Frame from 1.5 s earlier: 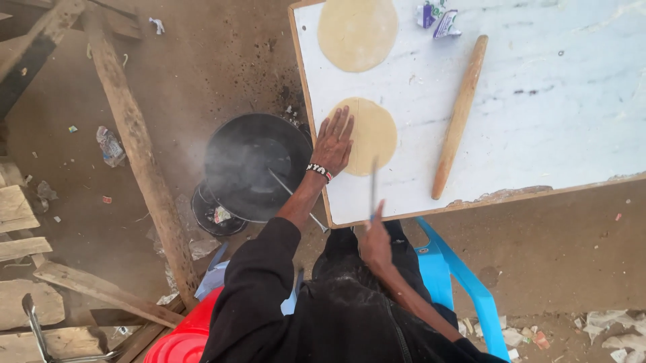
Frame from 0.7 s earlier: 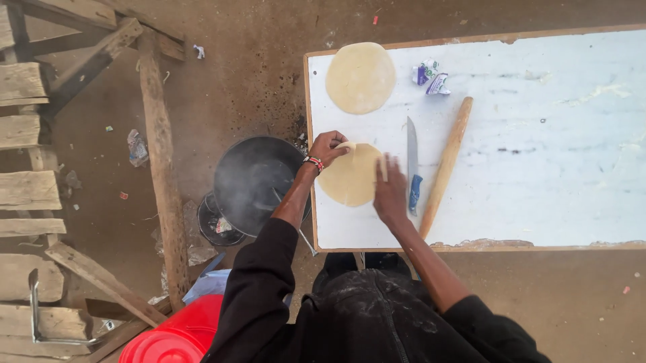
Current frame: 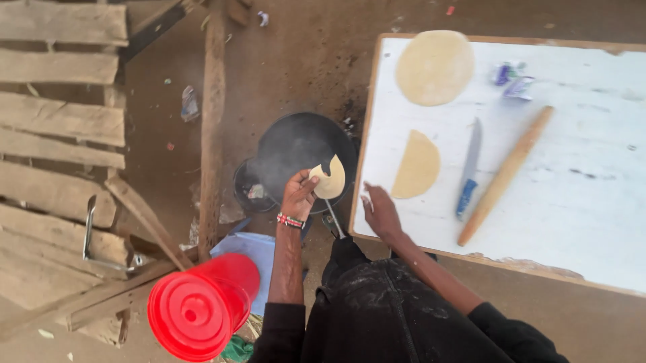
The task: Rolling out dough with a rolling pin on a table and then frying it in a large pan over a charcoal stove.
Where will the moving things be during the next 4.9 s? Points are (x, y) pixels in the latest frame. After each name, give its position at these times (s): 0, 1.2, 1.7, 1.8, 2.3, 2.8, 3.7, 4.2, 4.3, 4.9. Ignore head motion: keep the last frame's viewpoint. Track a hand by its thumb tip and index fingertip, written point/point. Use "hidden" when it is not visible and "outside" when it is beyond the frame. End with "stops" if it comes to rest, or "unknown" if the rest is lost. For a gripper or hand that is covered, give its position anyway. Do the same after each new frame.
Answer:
half-moon piece of dough: (329, 182) (289, 216) (304, 184) (308, 175) (321, 158) (323, 164) (312, 156) stops
long-handled metal skimmer: (329, 209) (296, 189) (314, 182) (317, 183) (325, 186) (319, 191) (295, 195) (279, 201) (280, 201) (269, 208)
left hand: (319, 176)/(317, 171) (280, 213)/(282, 210) (297, 181)/(296, 179) (299, 171)/(297, 169) (321, 168)/(320, 165) (330, 187)/(332, 184) (314, 289)/(314, 287) (291, 300)/(290, 297) (291, 300)/(290, 297) (293, 306)/(293, 302)
right hand: (363, 198)/(364, 182) (328, 222)/(334, 233) (344, 235)/(347, 236) (347, 236)/(350, 237) (351, 238)/(354, 242) (351, 235)/(354, 238) (341, 216)/(341, 221) (334, 223)/(332, 230) (334, 221)/(333, 228) (329, 222)/(327, 228)

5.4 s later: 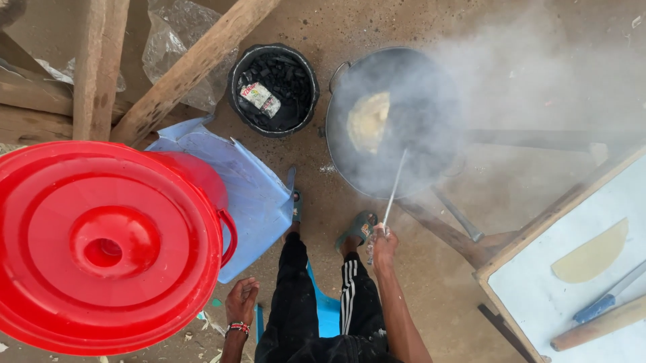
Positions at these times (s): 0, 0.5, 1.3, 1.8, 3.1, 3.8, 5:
long-handled metal skimmer: (399, 173) (401, 175) (407, 180) (400, 180) (407, 180) (405, 187) (402, 183)
left hand: (257, 285)/(255, 279) (256, 283)/(255, 276) (257, 283)/(255, 277) (259, 282)/(258, 277) (262, 278)/(261, 274) (264, 278)/(264, 275) (267, 278)/(269, 275)
right hand: (379, 224)/(374, 229) (381, 227)/(376, 233) (386, 225)/(380, 230) (381, 222)/(376, 228) (380, 235)/(378, 244) (376, 237)/(374, 244) (372, 227)/(366, 231)

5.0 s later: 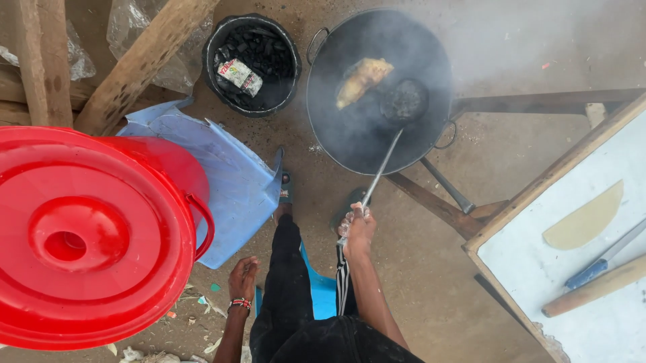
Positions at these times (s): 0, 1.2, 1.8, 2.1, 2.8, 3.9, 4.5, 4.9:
half-moon piece of dough: (362, 81) (349, 69) (370, 85) (370, 85) (352, 81) (387, 80) (402, 85) (404, 81)
long-handled metal skimmer: (388, 156) (361, 144) (389, 155) (376, 145) (359, 148) (378, 153) (373, 159) (366, 162)
left hand: (255, 261)/(257, 258) (260, 261)/(261, 258) (261, 260)/(262, 258) (264, 260)/(265, 258) (265, 259)/(267, 256) (268, 253)/(268, 250) stops
right hand: (358, 204)/(353, 209) (334, 203)/(328, 209) (356, 198)/(356, 204) (347, 185)/(344, 194) (329, 212)/(324, 217) (350, 219)/(344, 228) (352, 205)/(345, 212) (352, 206)/(344, 213)

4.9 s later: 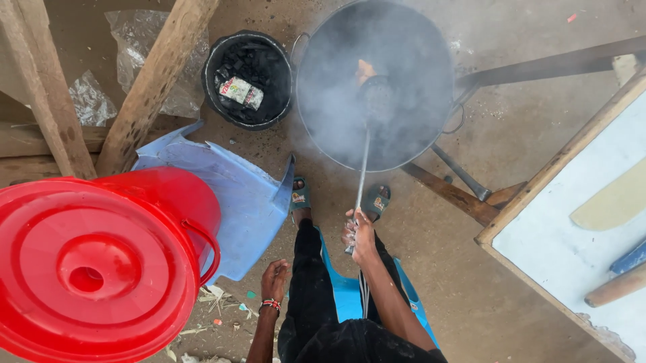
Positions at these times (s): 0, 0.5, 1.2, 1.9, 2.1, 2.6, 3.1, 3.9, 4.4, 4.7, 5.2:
half-moon piece of dough: (368, 81) (357, 87) (357, 87) (321, 101) (312, 106) (311, 114) (316, 110) (316, 103) (318, 96) (323, 95) (330, 111)
long-handled metal skimmer: (364, 161) (403, 150) (395, 140) (366, 149) (363, 153) (364, 160) (365, 164) (363, 159) (367, 158) (367, 161) (372, 172)
left hand: (285, 263)/(286, 260) (284, 265)/(285, 262) (283, 263)/(285, 259) (285, 264)/(287, 262) (285, 265)/(286, 262) (286, 264)/(286, 260) (286, 263)/(287, 260) (283, 265)/(284, 261) (275, 273)/(275, 269) (228, 325)/(231, 316) (140, 333)/(142, 333)
right hand: (357, 208)/(349, 216) (381, 207)/(378, 212) (382, 197)/(379, 199) (359, 216)/(357, 226) (358, 224)/(357, 232) (370, 234)/(362, 236) (373, 231)/(366, 237) (373, 226)/(367, 234) (379, 221)/(372, 231) (380, 218)/(375, 229) (389, 214)/(383, 222)

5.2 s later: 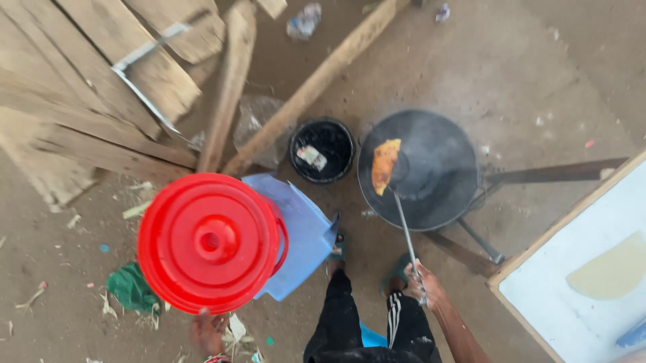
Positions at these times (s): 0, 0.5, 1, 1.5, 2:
half-moon piece of dough: (385, 164) (392, 164) (220, 240) (106, 327) (106, 327)
long-handled metal skimmer: (405, 224) (431, 225) (381, 235) (268, 233) (359, 216)
red plastic bucket lid: (207, 243) (211, 240) (85, 295) (103, 321) (162, 271)
left hand: (203, 306)/(203, 309) (211, 299)/(206, 287) (140, 358)/(125, 357) outside (199, 333)/(188, 328)
right hand: (415, 261)/(409, 267) (454, 275)/(445, 285) (450, 288)/(446, 307) (338, 258)/(344, 247) (411, 268)/(410, 283)

